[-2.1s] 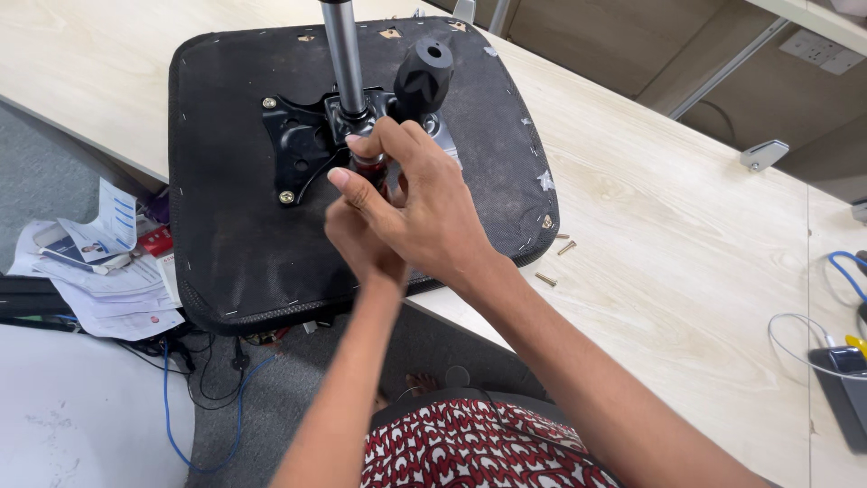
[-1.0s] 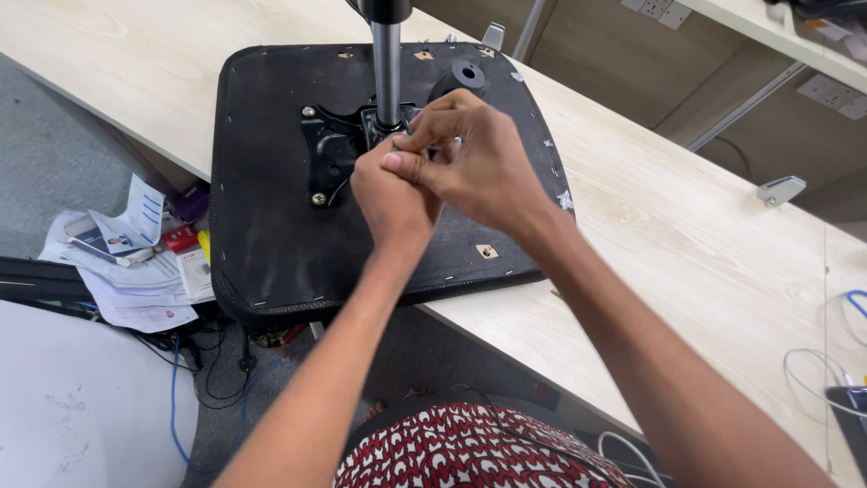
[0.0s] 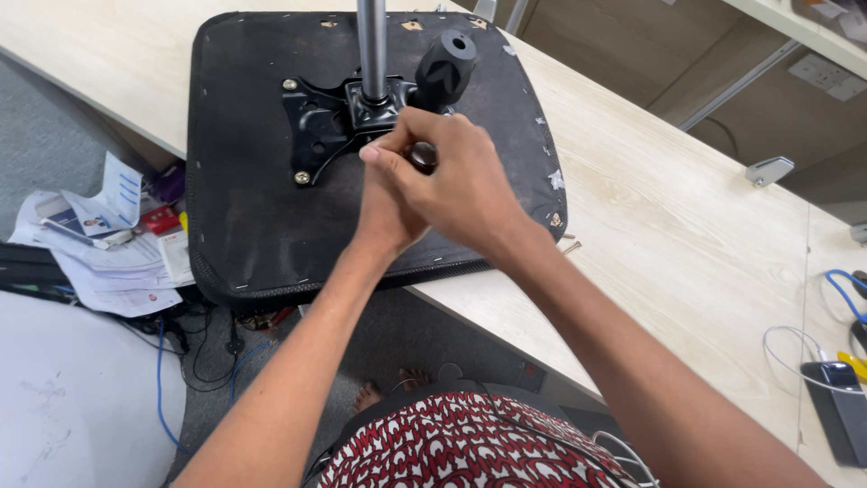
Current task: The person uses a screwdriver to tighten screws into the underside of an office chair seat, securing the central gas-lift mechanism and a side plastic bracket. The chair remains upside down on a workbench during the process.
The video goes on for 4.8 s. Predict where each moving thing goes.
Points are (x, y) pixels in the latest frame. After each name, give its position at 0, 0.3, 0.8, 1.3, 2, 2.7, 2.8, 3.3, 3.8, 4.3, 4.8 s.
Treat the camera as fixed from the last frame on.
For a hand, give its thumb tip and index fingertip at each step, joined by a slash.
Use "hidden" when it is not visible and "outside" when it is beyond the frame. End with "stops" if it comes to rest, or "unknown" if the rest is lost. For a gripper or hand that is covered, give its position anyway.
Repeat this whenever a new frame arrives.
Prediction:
red and black screwdriver: (421, 160) (391, 225) hidden hidden hidden hidden (386, 240) (421, 216) (454, 193) (515, 218) (569, 241)
left hand: (447, 166)/(434, 164) (445, 182)/(443, 174) (437, 165)/(401, 165) (423, 160)/(416, 185) (425, 166)/(417, 187) (427, 186)/(418, 181) (430, 201)/(421, 174) (416, 166)/(411, 193) (476, 209)/(468, 211) (507, 231)/(522, 199) (451, 223)/(441, 198)
right hand: (367, 154)/(388, 160) (367, 144)/(353, 157) (347, 158)/(330, 163) (343, 152)/(335, 161) (357, 155)/(345, 161) (371, 155)/(351, 166) (374, 155)/(356, 164) (369, 161)/(351, 173) (470, 146)/(436, 146) (567, 172)/(558, 177) (630, 158)/(629, 190)

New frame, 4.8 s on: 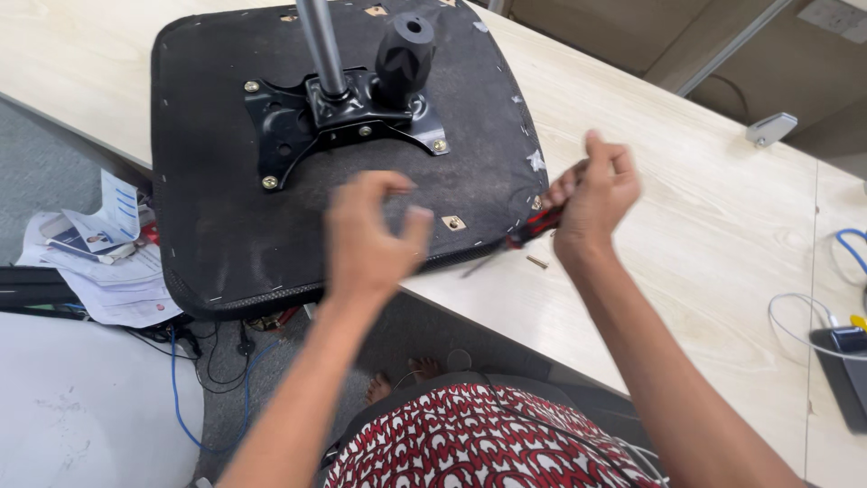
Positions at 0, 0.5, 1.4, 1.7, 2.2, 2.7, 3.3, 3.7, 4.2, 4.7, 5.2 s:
black office chair seat with gas lift: (341, 155) (335, 154) (352, 157) (360, 149) (393, 179) (428, 173) (537, 204) (566, 206) (495, 186) stops
red and black screwdriver: (539, 224) (569, 323) (566, 339) (564, 329) (566, 350) (610, 424) (597, 423) (576, 415) (501, 345) (469, 297) (472, 304)
small brass screw: (536, 262) (537, 261) (537, 261) (535, 253) (532, 268) (554, 349) (538, 331) (513, 326) (442, 244) (406, 173) (411, 195)
left hand: (414, 217)/(401, 193) (187, 244)/(194, 276) (227, 258)/(227, 287) (277, 267)/(285, 292) (452, 311)/(441, 350) (327, 253)/(313, 273) (494, 310)/(479, 339) (531, 333)/(516, 359) (452, 343)/(445, 358) (403, 214)/(401, 203) (410, 206)/(413, 188)
right hand: (593, 132)/(595, 165) (496, 247)/(520, 254) (536, 262)/(540, 275) (538, 254)/(544, 260) (546, 265)/(546, 265) (562, 337)/(559, 334) (545, 323)/(542, 305) (518, 319)/(511, 298) (452, 247)/(454, 225) (417, 173)/(428, 161) (415, 196)/(424, 185)

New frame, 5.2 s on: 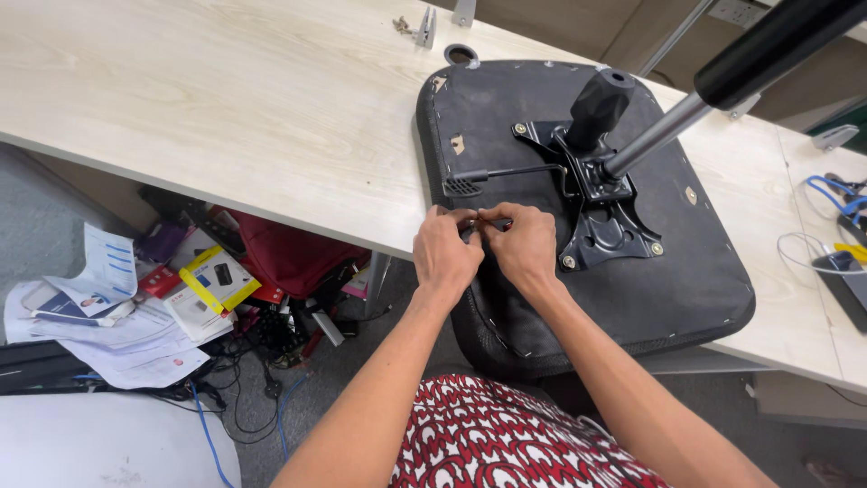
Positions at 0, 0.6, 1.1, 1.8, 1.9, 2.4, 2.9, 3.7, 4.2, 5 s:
red and black screwdriver: (564, 321) (575, 331) (550, 197) (564, 168) (554, 170) (534, 159) (521, 156) (513, 152) (514, 148) (494, 144)
left hand: (474, 233)/(472, 215) (485, 228)/(482, 222) (492, 224)/(483, 224) (488, 228)/(477, 218) (489, 229)/(477, 221) (490, 228)/(475, 219) (490, 227)/(475, 223) (478, 217)/(465, 212) stops
right hand: (478, 222)/(483, 210) (497, 200)/(495, 193) (539, 157)/(538, 146) (584, 145)/(618, 104) (570, 146)/(604, 106) (529, 141)/(559, 105) (494, 150)/(537, 111) (487, 139)/(530, 104) (483, 137)/(533, 108) (478, 150)/(501, 102)

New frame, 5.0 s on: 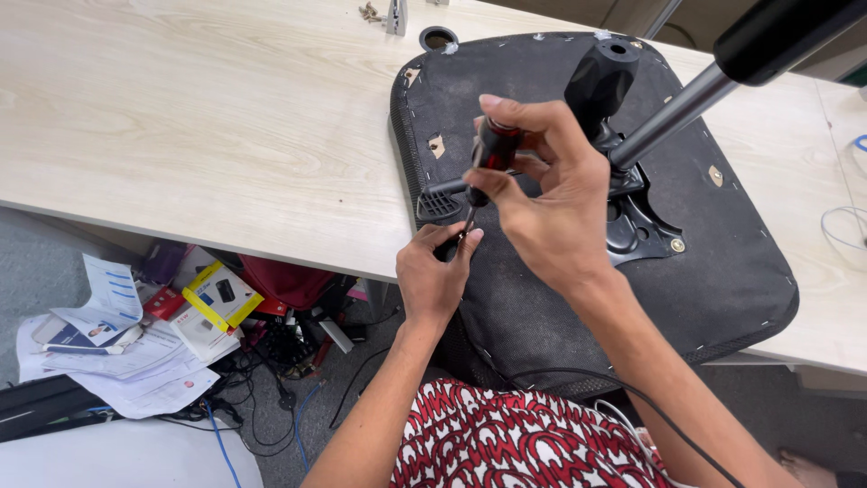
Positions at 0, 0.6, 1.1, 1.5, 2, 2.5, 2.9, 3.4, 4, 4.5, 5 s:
red and black screwdriver: (488, 165) (487, 162) (496, 162) (501, 158) (497, 162) (524, 157) (498, 166) (505, 158) (507, 156) (504, 161) (514, 158)
right hand: (469, 174)/(491, 115) (465, 158)/(508, 109) (469, 146)/(524, 121) (471, 140)/(524, 118) (466, 141)/(523, 126) (493, 148)/(565, 115) (466, 151)/(520, 129) (470, 152)/(528, 113) (484, 162)/(532, 115) (475, 160)/(529, 121) (473, 151)/(541, 105)

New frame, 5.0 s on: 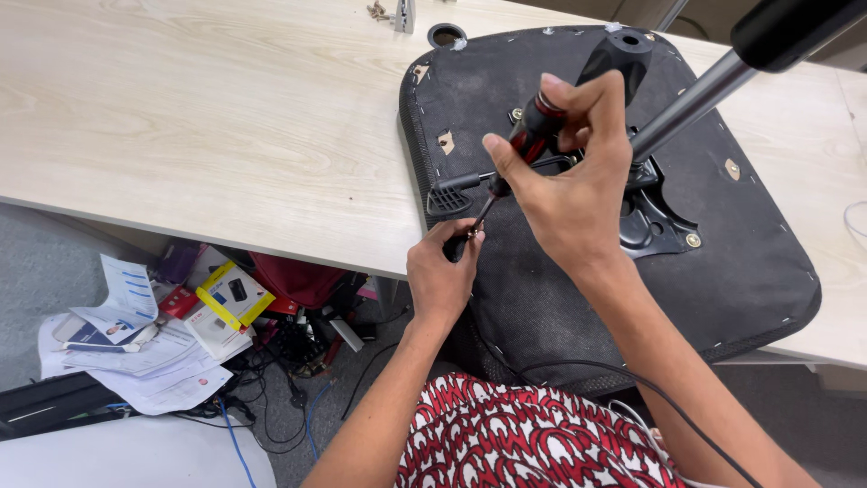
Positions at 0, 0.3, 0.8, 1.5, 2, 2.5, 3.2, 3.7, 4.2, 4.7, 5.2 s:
red and black screwdriver: (522, 149) (503, 142) (522, 147) (480, 143) (484, 148) (501, 138) (505, 135) (502, 137) (511, 154) (517, 155) (510, 173)
right hand: (480, 144)/(548, 93) (482, 157)/(528, 92) (494, 149)/(547, 92) (459, 161)/(476, 96) (470, 168)/(495, 102) (486, 151)/(530, 96) (485, 140)/(528, 93) (490, 148)/(521, 94) (500, 169)/(532, 103) (500, 158)/(537, 104) (486, 183)/(515, 114)

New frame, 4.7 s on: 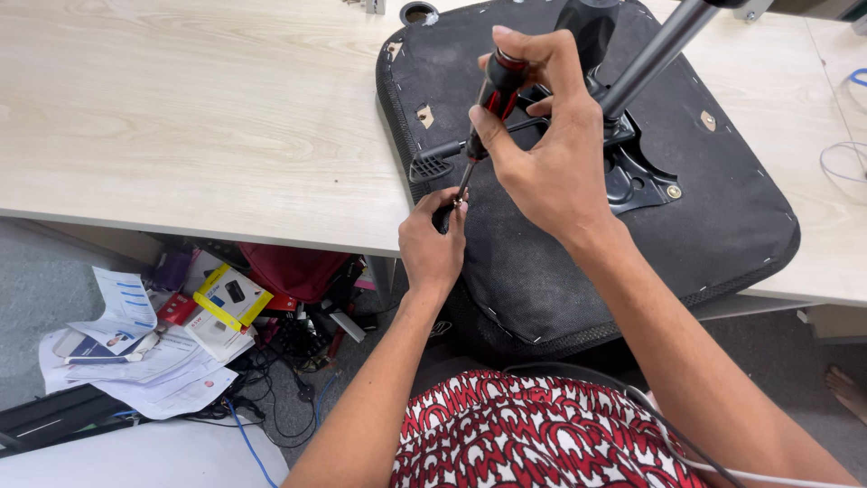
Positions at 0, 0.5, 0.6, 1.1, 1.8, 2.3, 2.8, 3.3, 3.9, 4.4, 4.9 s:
red and black screwdriver: (492, 111) (485, 128) (486, 127) (478, 116) (493, 107) (492, 105) (490, 109) (487, 111) (485, 111) (494, 108) (474, 113)
right hand: (476, 117)/(506, 58) (463, 141)/(486, 68) (462, 141)/(484, 77) (451, 127)/(485, 54) (466, 109)/(507, 46) (459, 107)/(500, 39) (454, 101)/(500, 51) (448, 99)/(488, 55) (451, 114)/(484, 59) (458, 107)/(497, 49) (457, 122)/(476, 55)

